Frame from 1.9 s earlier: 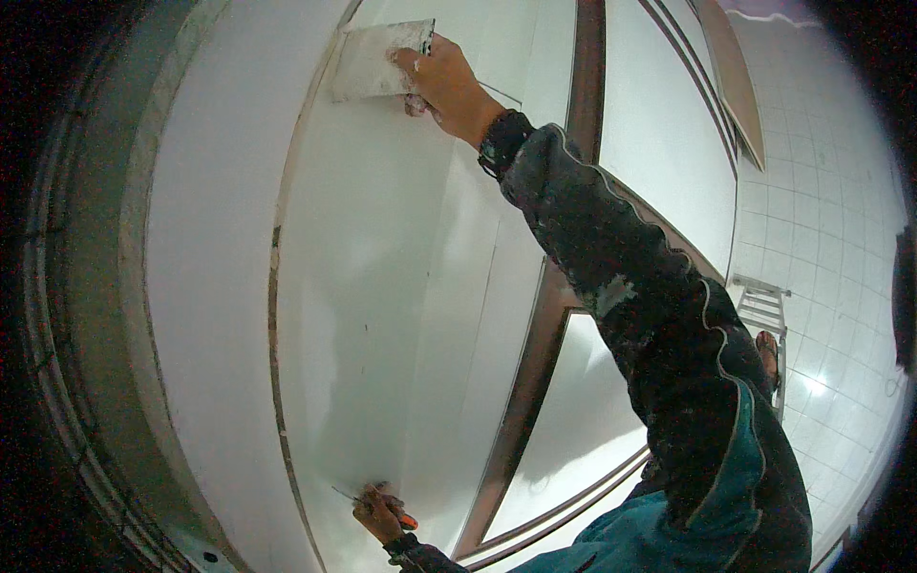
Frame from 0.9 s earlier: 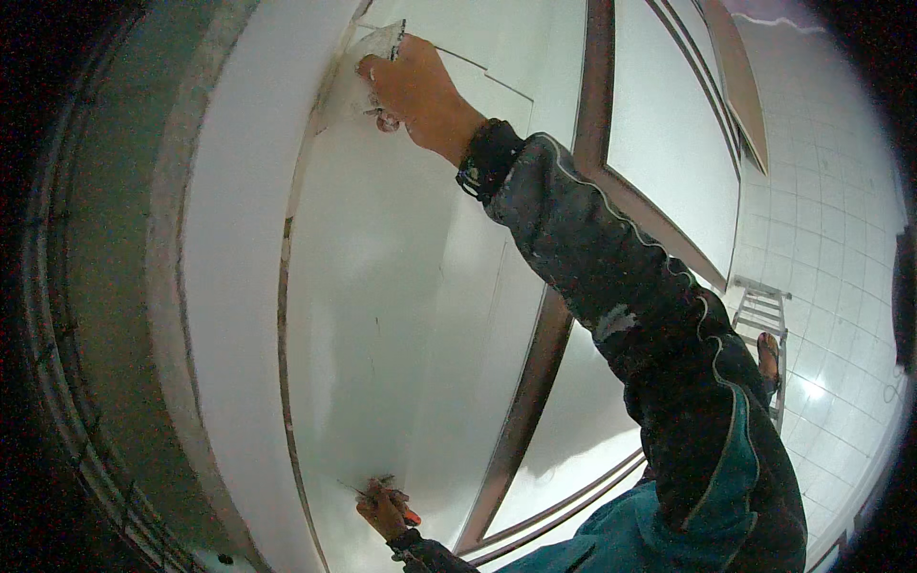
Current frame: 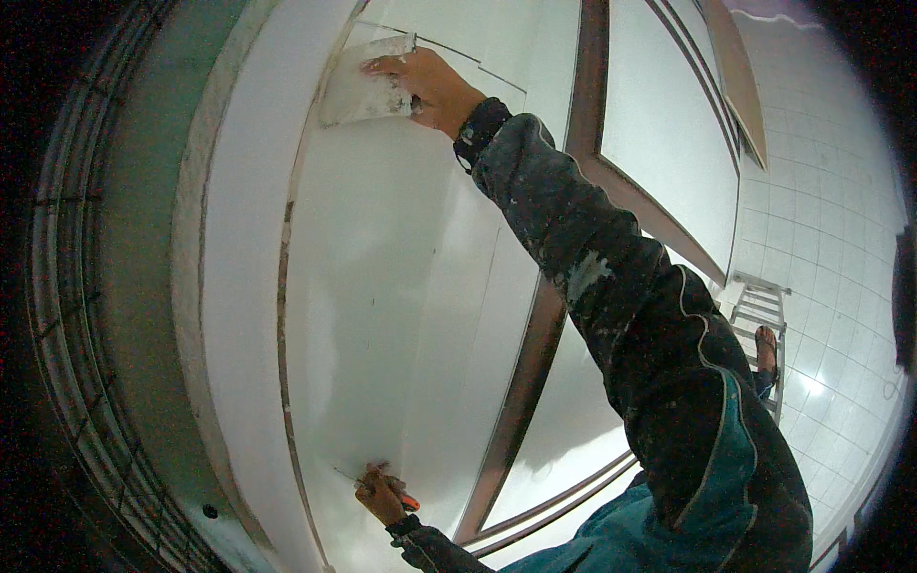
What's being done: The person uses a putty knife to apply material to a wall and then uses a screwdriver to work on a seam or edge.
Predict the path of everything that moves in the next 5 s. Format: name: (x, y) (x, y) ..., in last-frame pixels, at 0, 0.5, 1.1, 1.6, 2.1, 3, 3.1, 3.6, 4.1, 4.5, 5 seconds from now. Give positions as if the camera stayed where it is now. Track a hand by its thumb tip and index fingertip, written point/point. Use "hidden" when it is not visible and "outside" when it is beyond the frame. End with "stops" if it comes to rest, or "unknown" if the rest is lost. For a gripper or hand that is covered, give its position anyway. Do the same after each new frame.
wide flat putty knife: (368, 80) (393, 88) (373, 58) (357, 59) (367, 50) (360, 65) (368, 57) (371, 49) (358, 44) (379, 45) (381, 56)
right hand: (395, 99)/(365, 71) (419, 101)/(392, 80) (407, 65)/(376, 42) (363, 65)/(369, 38) (391, 52)/(371, 35) (393, 70)/(360, 55) (386, 71)/(360, 47) (401, 54)/(371, 35) (394, 37)/(371, 21) (406, 52)/(376, 36) (418, 60)/(385, 38)

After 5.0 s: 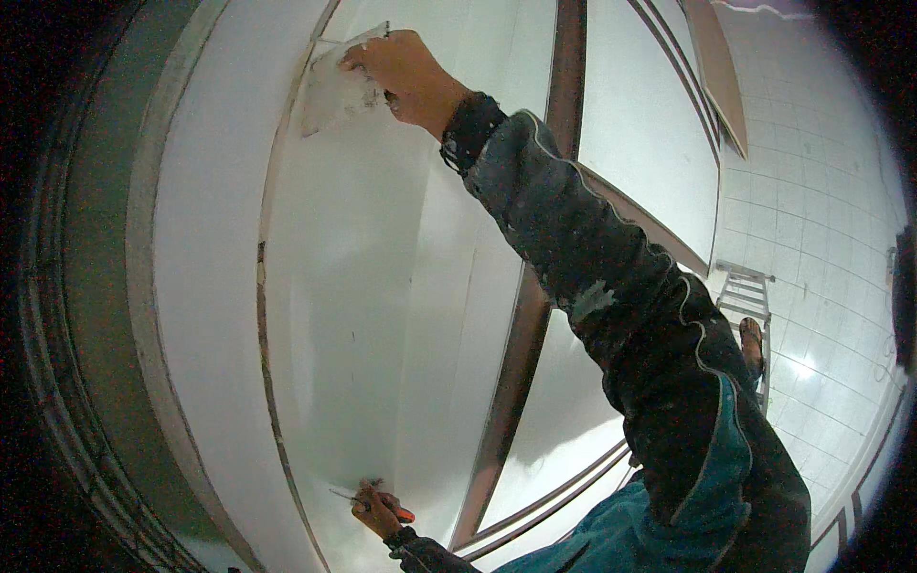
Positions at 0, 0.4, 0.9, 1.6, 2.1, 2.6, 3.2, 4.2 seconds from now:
wide flat putty knife: (344, 82) (334, 90) (320, 89) (349, 99) (338, 86) (328, 74) (352, 78) (354, 66)
right hand: (383, 83)/(346, 62) (383, 91)/(340, 75) (346, 89)/(326, 72) (380, 110)/(347, 87) (361, 86)/(351, 69) (345, 62)/(336, 52) (388, 85)/(363, 61) (341, 28)/(355, 31)

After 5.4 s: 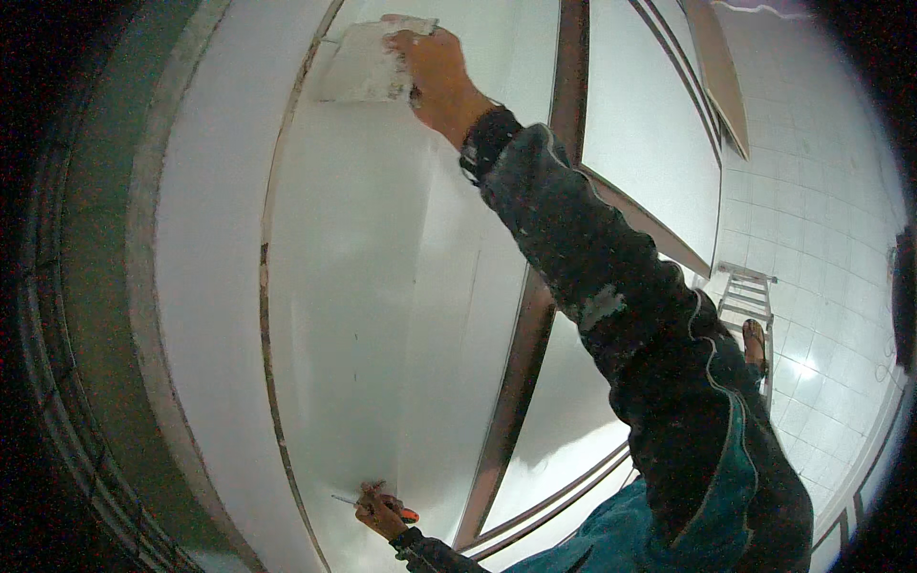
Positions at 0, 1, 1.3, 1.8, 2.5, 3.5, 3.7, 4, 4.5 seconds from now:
wide flat putty knife: (370, 63) (328, 56) (341, 62) (334, 114) (331, 126) (284, 222) (290, 216) (336, 57) (352, 96)
right hand: (401, 79)/(377, 47) (305, 61)/(312, 63) (320, 94)/(337, 113) (297, 155)/(323, 154) (308, 153)/(332, 176) (279, 233)/(310, 255) (278, 232)/(305, 258) (302, 108)/(327, 89) (327, 106)/(331, 131)

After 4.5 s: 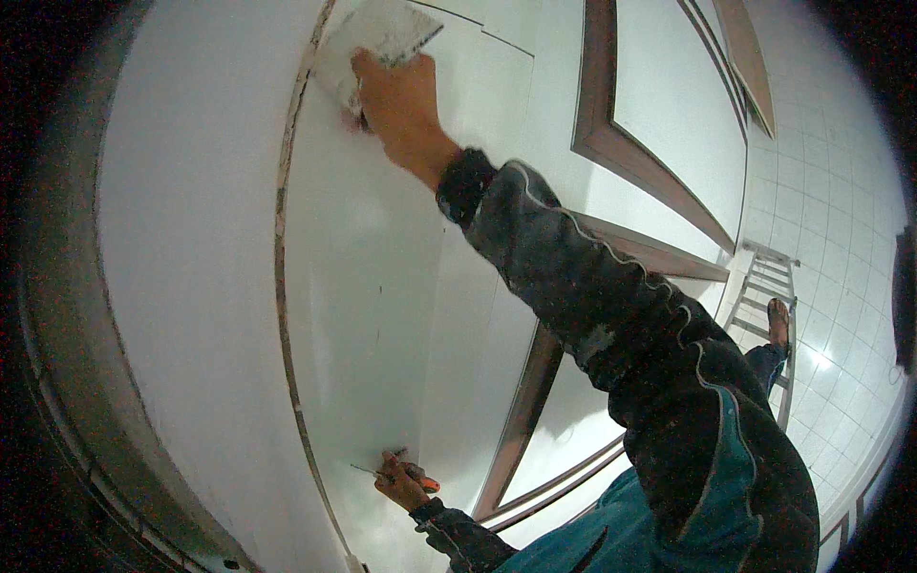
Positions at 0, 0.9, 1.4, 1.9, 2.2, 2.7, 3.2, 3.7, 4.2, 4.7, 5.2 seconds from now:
wide flat putty knife: (372, 50) (351, 84) (339, 153) (340, 141) (353, 105) (353, 116) (361, 61) (348, 37) (369, 4) (353, 9) (385, 23)
right hand: (345, 60)/(351, 87) (327, 97)/(340, 127) (318, 171)/(335, 191) (317, 157)/(331, 175) (329, 122)/(341, 155) (316, 155)/(329, 173) (332, 86)/(344, 121) (314, 83)/(334, 80) (346, 20)/(354, 37) (343, 34)/(344, 39) (347, 50)/(363, 75)

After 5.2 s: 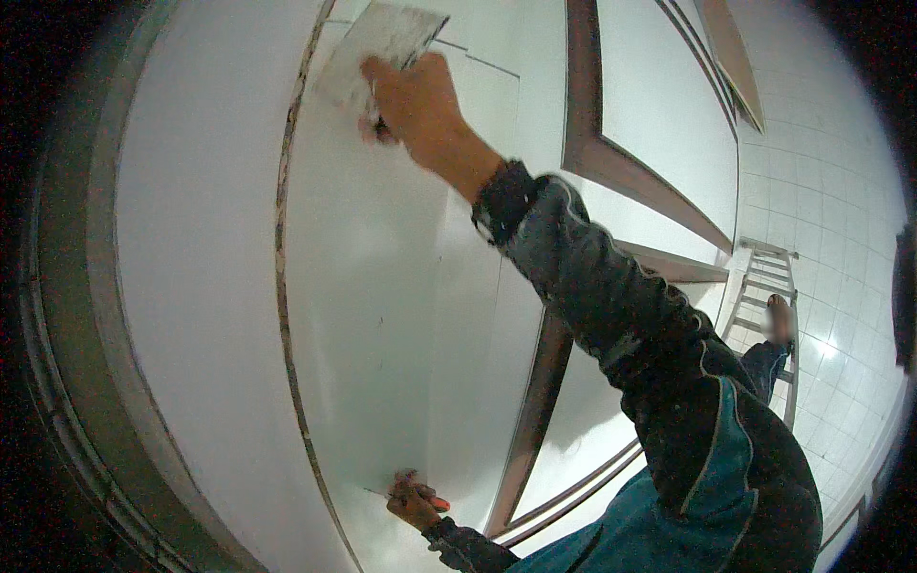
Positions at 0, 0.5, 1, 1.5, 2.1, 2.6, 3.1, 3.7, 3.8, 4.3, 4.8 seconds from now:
wide flat putty knife: (380, 57) (359, 56) (360, 81) (353, 56) (372, 52) (328, 72) (337, 41) (390, 39) (387, 20) (321, 0) (476, 109)
right hand: (344, 86)/(361, 110) (339, 82)/(350, 82) (358, 90)/(375, 105) (339, 64)/(353, 81) (356, 63)/(360, 80) (323, 91)/(340, 118) (320, 67)/(342, 91) (374, 44)/(380, 75) (376, 20)/(384, 44) (310, 21)/(333, 23) (473, 108)/(472, 107)

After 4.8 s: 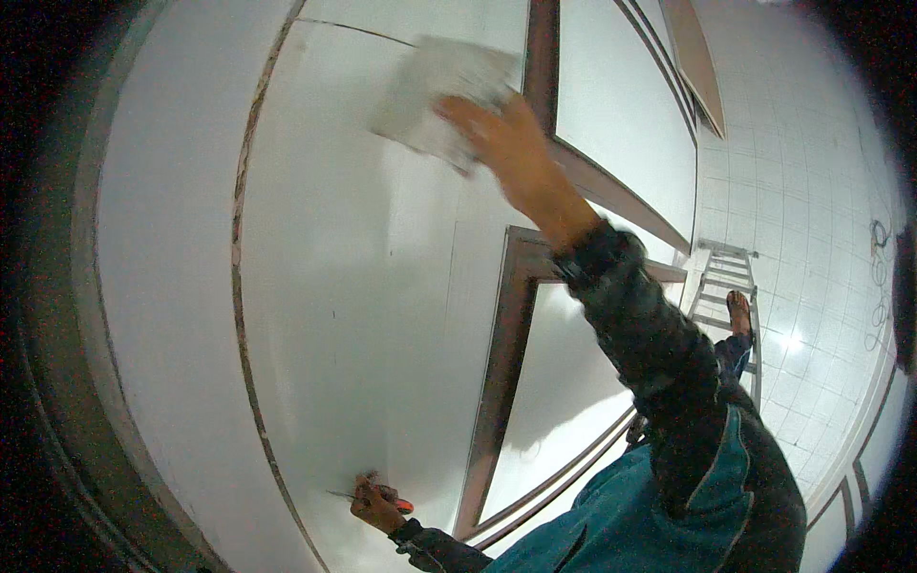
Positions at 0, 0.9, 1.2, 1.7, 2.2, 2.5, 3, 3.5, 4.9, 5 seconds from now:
orange and black screwdriver: (384, 497) (397, 492) (406, 487) (389, 471) (377, 381) (290, 273) (245, 278) (245, 216) (278, 220) (280, 222)
left hand: (358, 477)/(378, 487) (375, 475)/(387, 476) (399, 463)/(406, 464) (373, 444)/(392, 435) (330, 363)/(361, 339) (332, 375)/(300, 306) (264, 390)/(243, 337) (262, 332)/(281, 284) (250, 327)/(255, 282) (254, 319)/(259, 274)

